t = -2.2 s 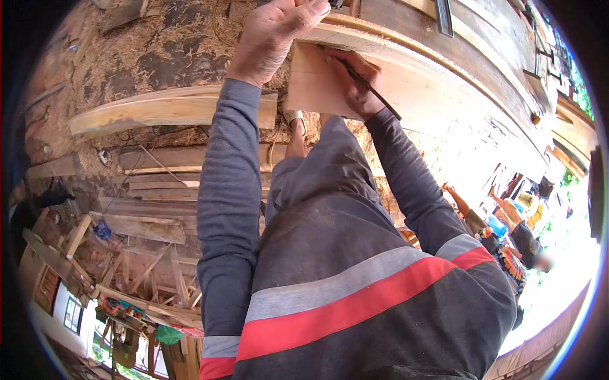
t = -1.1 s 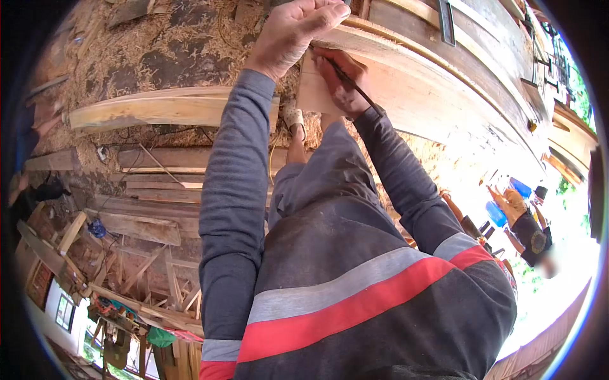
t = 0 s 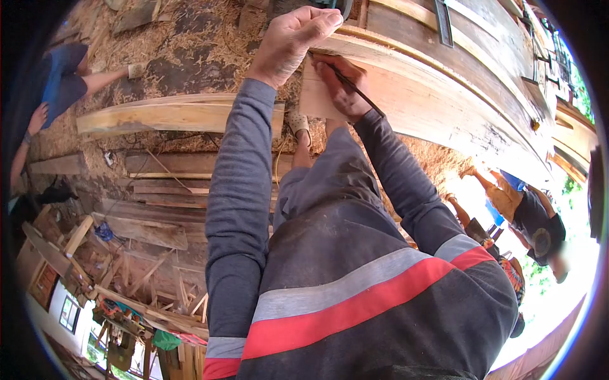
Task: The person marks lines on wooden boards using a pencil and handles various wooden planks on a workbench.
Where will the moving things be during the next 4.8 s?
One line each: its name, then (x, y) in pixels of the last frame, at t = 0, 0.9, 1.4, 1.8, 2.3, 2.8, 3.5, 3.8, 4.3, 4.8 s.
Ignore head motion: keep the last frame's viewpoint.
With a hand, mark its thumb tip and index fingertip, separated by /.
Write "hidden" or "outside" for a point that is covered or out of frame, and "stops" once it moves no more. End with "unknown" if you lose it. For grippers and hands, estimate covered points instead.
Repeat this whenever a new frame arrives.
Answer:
long dark pencil: (355, 88) (436, 150) (468, 183) (539, 164) (534, 115) (512, 102) (508, 103) (510, 101) (507, 99) (530, 166)
pair of long pale wooden boards: (449, 74) (477, 101) (494, 116) (485, 121) (522, 125) (518, 126) (516, 130) (517, 130) (514, 133) (504, 126)
left hand: (336, 20)/(337, 18) (332, 24)/(343, 15) (284, 6)/(300, 18) (313, 14)/(305, 32) (322, 52)/(330, 40) (330, 51)/(332, 37) (316, 57)/(324, 42) (315, 55)/(324, 42) (318, 59)/(323, 43) (304, 82)/(288, 73)
right hand: (322, 68)/(317, 59) (340, 150)/(333, 138) (474, 155)/(481, 147) (547, 136)/(548, 133) (533, 89)/(532, 91) (513, 77)/(508, 83) (511, 80)/(505, 87) (514, 81)/(508, 88) (513, 83)/(508, 89) (541, 150)/(540, 145)

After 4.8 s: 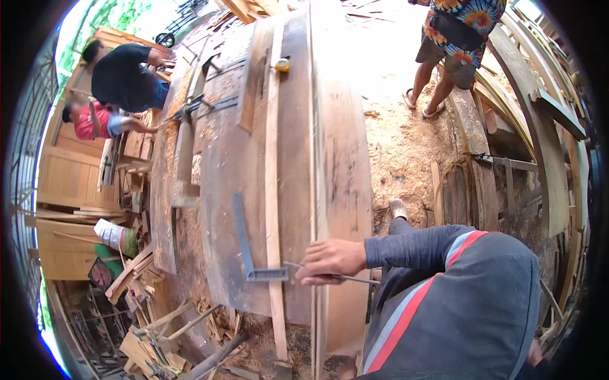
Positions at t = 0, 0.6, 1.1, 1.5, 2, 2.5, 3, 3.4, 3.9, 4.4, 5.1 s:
long dark pencil: (333, 275) (505, 109) (434, 48) outside outside outside outside outside outside outside outside
pair of long pale wooden boards: (317, 180) (330, 59) (306, 91) (319, 96) (319, 89) (312, 10) (312, 10) (307, 24) (303, 29) (300, 30) (302, 35)
left hand: (341, 354)/(337, 357) (333, 102)/(307, 78) (323, 109)/(301, 106) (320, 106)/(305, 107) (331, 91)/(314, 103) (300, 1)/(290, 15) outside outside stops
right hand: (309, 281)/(305, 277) (488, 85)/(486, 86) (415, 37)/(415, 37) outside outside outside outside outside outside outside outside

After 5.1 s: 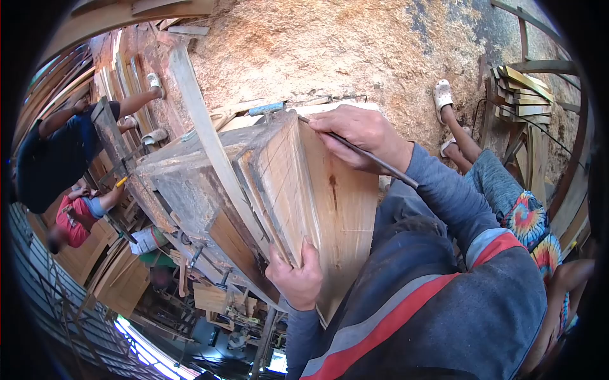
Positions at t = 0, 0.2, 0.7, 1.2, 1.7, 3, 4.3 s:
long dark pencil: (357, 149) (358, 149) (361, 150) (359, 153) (360, 149) (363, 164) (355, 160)
pair of long pale wooden boards: (299, 242) (296, 242) (293, 240) (292, 239) (294, 235) (300, 232) (300, 230)
right hand: (325, 138)/(316, 127) (325, 139)/(317, 127) (327, 140)/(320, 129) (326, 142)/(318, 132) (327, 139)/(318, 128) (329, 160)/(326, 154) (329, 160)/(322, 158)

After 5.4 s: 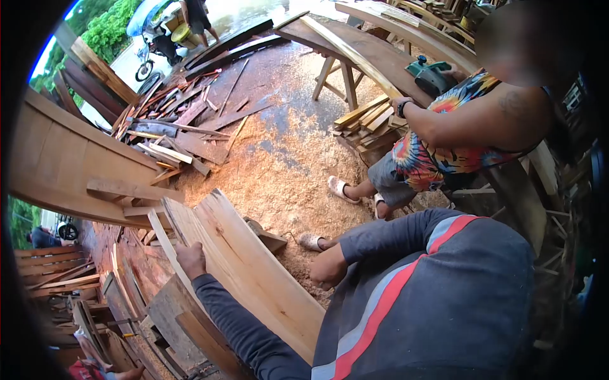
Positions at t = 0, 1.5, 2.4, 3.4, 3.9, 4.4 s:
pair of long pale wooden boards: (245, 312) (236, 307) (240, 299) (238, 305) (241, 308) (276, 332)
right hand: (327, 289)/(326, 280) (255, 258)/(251, 252) (256, 257)/(253, 252) (254, 257)/(251, 252) stops

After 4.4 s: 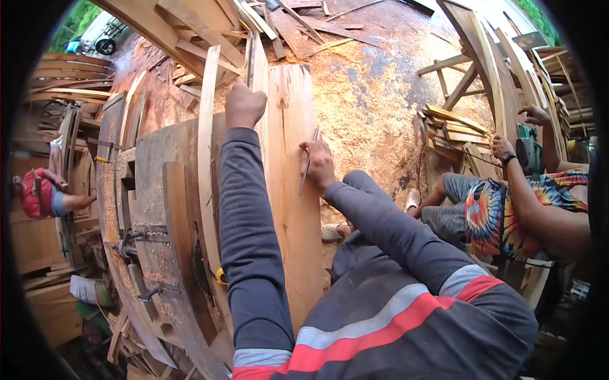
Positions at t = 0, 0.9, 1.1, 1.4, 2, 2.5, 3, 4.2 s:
long dark pencil: (308, 161) (306, 161) (308, 164) (336, 131) (299, 77) (300, 75) (307, 71) (299, 78)
pair of long pale wooden boards: (266, 247) (274, 326) (271, 308) (268, 266) (261, 228) (264, 208) (257, 221) (253, 223)
left hand: (261, 94)/(247, 88) (290, 338)/(258, 339) (280, 330)/(246, 330) (275, 278)/(225, 268) (266, 232)/(247, 240) (266, 231)/(249, 236) (263, 227)/(248, 230) (268, 229)/(252, 238)
right hand: (304, 151)/(303, 146) (301, 151)/(300, 146) (303, 152)/(303, 146) (323, 116)/(322, 108) (281, 75)/(282, 74) stops

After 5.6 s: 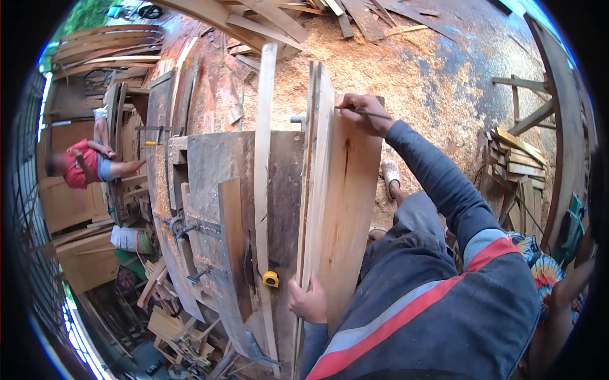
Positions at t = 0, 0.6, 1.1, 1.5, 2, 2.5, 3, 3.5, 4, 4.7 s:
long dark pencil: (364, 113) (360, 104) (281, 126) (242, 133) (292, 97) (307, 161) (395, 224) (445, 263) (443, 257) (431, 243)
pair of long pale wooden boards: (307, 271) (302, 315) (282, 299) (265, 303) (288, 304) (288, 307) (304, 297) (301, 301) stops
left hand: (313, 273)/(299, 277) (308, 318)/(284, 322) (273, 302)/(269, 308) (257, 306)/(254, 315) (282, 307)/(272, 317) (296, 315)/(274, 311) (317, 324)/(299, 309) (292, 309)/(273, 293) (278, 306)/(259, 290) (254, 304)/(238, 291)
right hand: (343, 108)/(341, 106) (305, 103)/(300, 77) (277, 124)/(261, 107) (236, 135)/(217, 120) (289, 106)/(269, 94) (296, 152)/(271, 132) (376, 228)/(379, 212) (438, 261)/(448, 249) (440, 258)/(448, 251) (424, 243)/(434, 240)

